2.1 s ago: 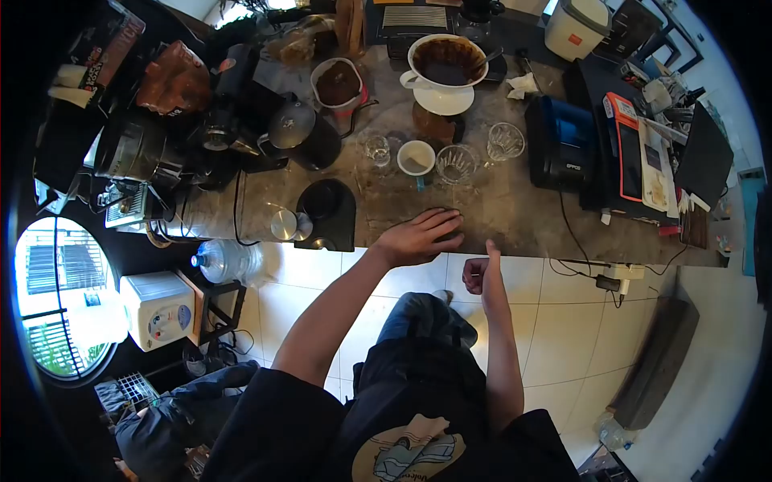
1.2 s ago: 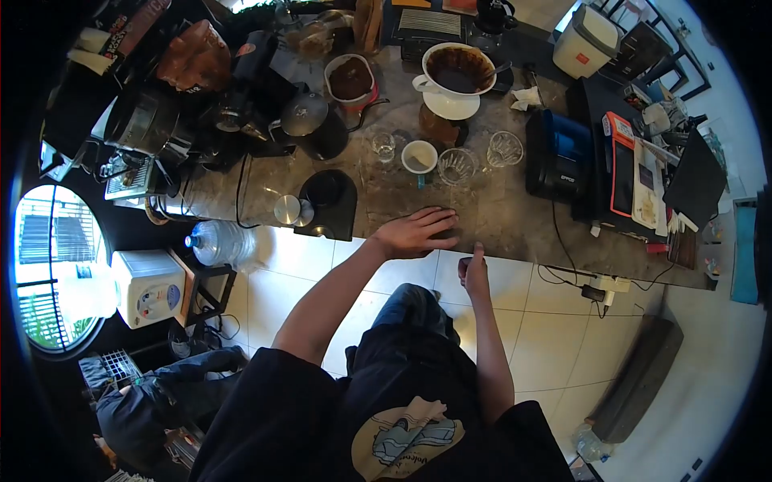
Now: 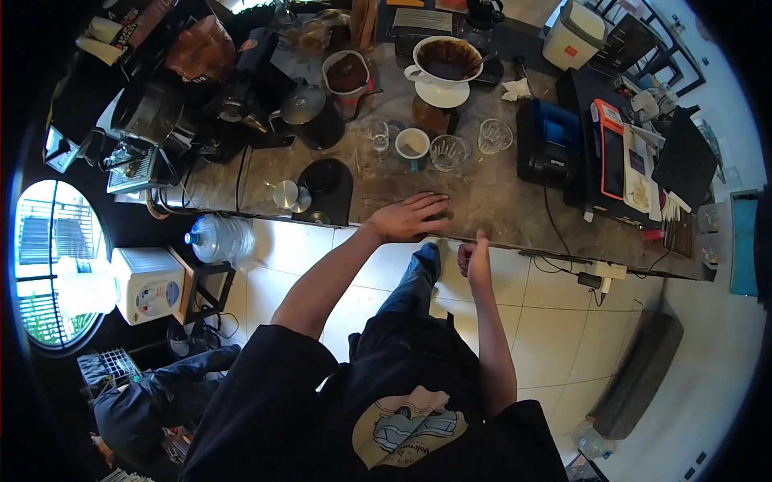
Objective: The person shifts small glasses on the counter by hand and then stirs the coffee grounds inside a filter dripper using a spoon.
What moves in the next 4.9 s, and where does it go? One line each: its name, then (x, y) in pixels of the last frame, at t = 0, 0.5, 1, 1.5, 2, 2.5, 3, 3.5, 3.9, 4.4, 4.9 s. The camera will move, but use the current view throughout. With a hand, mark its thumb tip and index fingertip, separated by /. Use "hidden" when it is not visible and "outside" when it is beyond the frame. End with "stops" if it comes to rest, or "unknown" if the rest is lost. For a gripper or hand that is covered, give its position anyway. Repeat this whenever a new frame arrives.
left hand: (425, 233)/(446, 220) (425, 234)/(445, 221) (427, 232)/(447, 221) (425, 234)/(444, 222) (424, 233)/(447, 222) (422, 236)/(443, 219) (423, 235)/(437, 217) (395, 218)/(390, 197) (381, 207)/(378, 194) (377, 194)/(371, 188) (377, 193)/(373, 184)
right hand: (481, 228)/(463, 261) (473, 230)/(458, 266) (462, 233)/(447, 268) (463, 226)/(455, 261) (470, 223)/(457, 258) (476, 231)/(466, 264) (496, 226)/(482, 259) (465, 222)/(466, 259) (453, 209)/(463, 242) (437, 210)/(437, 202) (472, 205)/(468, 189)

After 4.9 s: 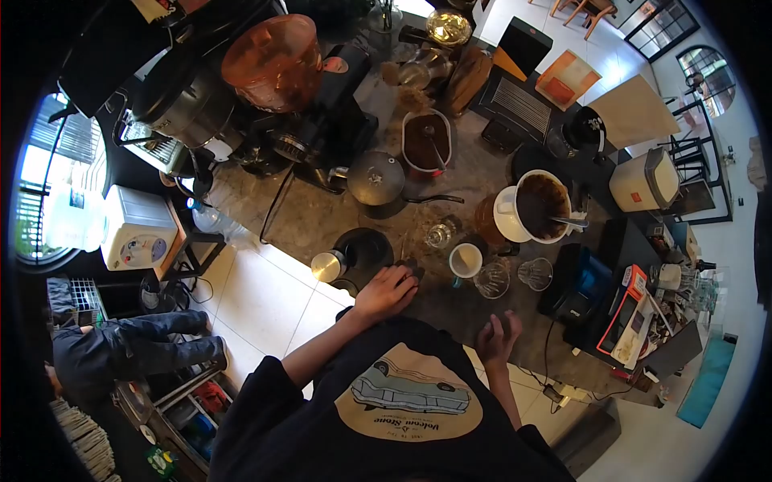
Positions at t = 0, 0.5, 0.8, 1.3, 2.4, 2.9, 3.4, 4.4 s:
small clear shot glass: (440, 234) (440, 234) (440, 234) (440, 234) (440, 234) (440, 234) (440, 234) (468, 262)
left hand: (414, 291)/(414, 282) (414, 290)/(416, 281) (417, 296)/(420, 271) (421, 305)/(423, 270) (422, 297)/(423, 264) (422, 290)/(418, 254) (437, 261)/(425, 225) (466, 277)/(469, 248)
right hand: (489, 325)/(494, 315) (491, 325)/(494, 305) (491, 321)/(497, 304) (483, 314)/(505, 300) stops

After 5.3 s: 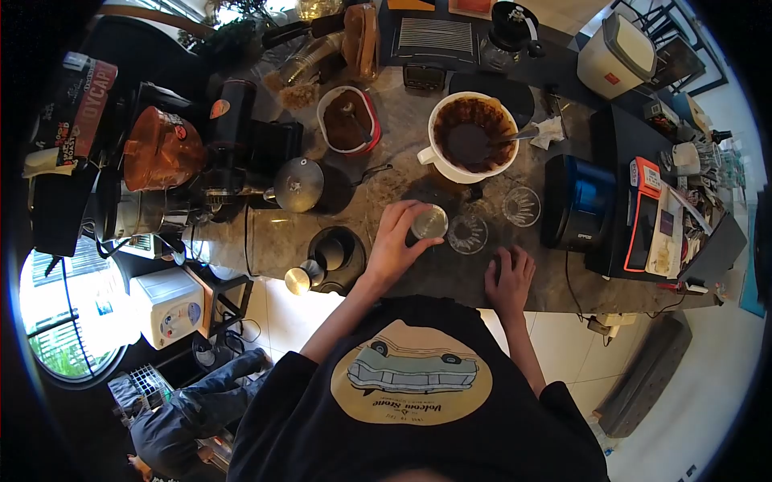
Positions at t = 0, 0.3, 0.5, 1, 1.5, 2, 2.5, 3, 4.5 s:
small clear shot glass: (428, 222) (428, 222) (428, 223) (428, 224) (428, 224) (428, 224) (427, 224) (420, 235) (435, 230)
left hand: (437, 240)/(428, 208) (436, 242)/(427, 209) (438, 246)/(424, 204) (441, 250)/(420, 200) (441, 254)/(420, 201) (439, 253)/(418, 201) (439, 244)/(422, 202) (432, 253)/(419, 212) (448, 252)/(436, 204)
right hand: (493, 264)/(499, 251) (493, 264)/(499, 250) (493, 264)/(499, 250) (493, 264)/(500, 248) (464, 253)/(486, 223) (449, 246)/(476, 213) (451, 243)/(476, 216) (452, 243)/(476, 216) (438, 249)/(455, 213)

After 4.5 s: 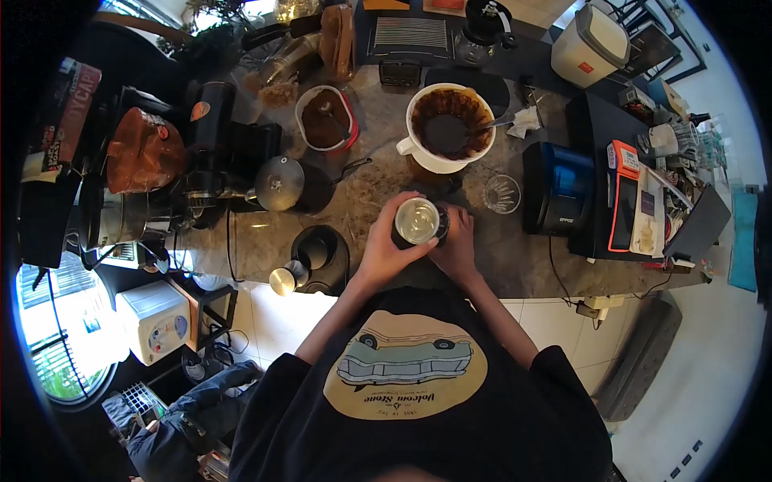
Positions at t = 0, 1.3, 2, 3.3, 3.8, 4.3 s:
small clear shot glass: (417, 221) (375, 226) (378, 225) (375, 226) (332, 229) (340, 223)
teal mug with white interior: (417, 222) (375, 228) stops
left hand: (432, 242)/(417, 195) (393, 242)/(369, 206) (399, 237)/(376, 200) (396, 236)/(378, 211) (357, 234)/(331, 213) (364, 230)/(341, 208)
right hand: (421, 242)/(436, 205) (483, 201)/(512, 172) (507, 166)/(516, 150) (487, 170)/(489, 182) stops

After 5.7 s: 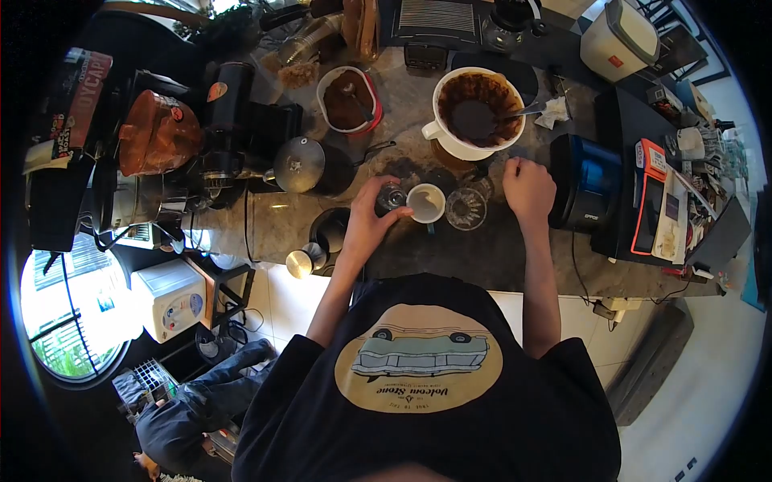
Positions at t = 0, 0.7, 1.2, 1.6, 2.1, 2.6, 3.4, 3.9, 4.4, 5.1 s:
left hand: (411, 212)/(395, 182) (406, 214)/(388, 183) (412, 221)/(399, 184) (411, 221)/(398, 181) (390, 219)/(366, 188) (403, 248)/(398, 245) (408, 246)/(400, 237) (407, 240)/(397, 230) (405, 242)/(396, 232) (415, 254)/(397, 235)
right hand: (516, 159)/(517, 171) (506, 180)/(507, 191) (509, 182)/(500, 191) (507, 182)/(497, 193) (510, 219)/(526, 192) (519, 245)/(525, 229) (530, 250)/(538, 235) (522, 251)/(533, 233) (522, 253)/(528, 234) (514, 243)/(527, 225)

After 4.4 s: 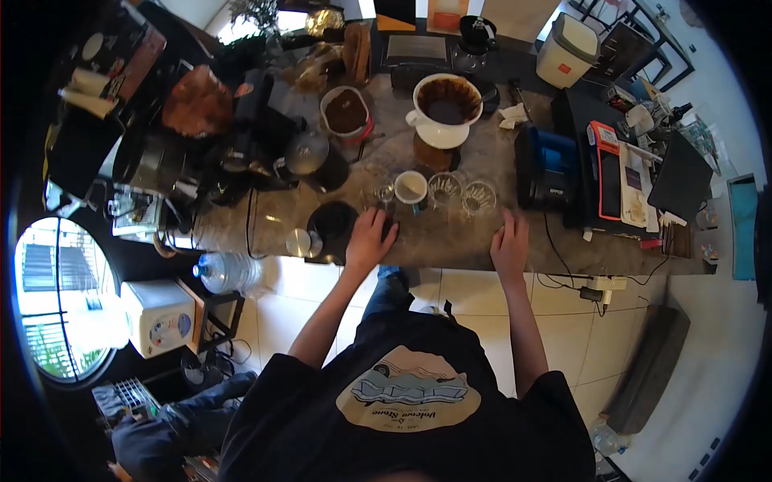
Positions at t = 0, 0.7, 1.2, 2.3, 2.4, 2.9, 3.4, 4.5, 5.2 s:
left hand: (394, 226)/(386, 218) (404, 234)/(388, 220) (399, 228)/(382, 206) (390, 222)/(375, 205) (390, 222)/(376, 206) (391, 222)/(377, 204) (390, 221)/(378, 203) (415, 259)/(414, 235) (417, 262)/(415, 235)

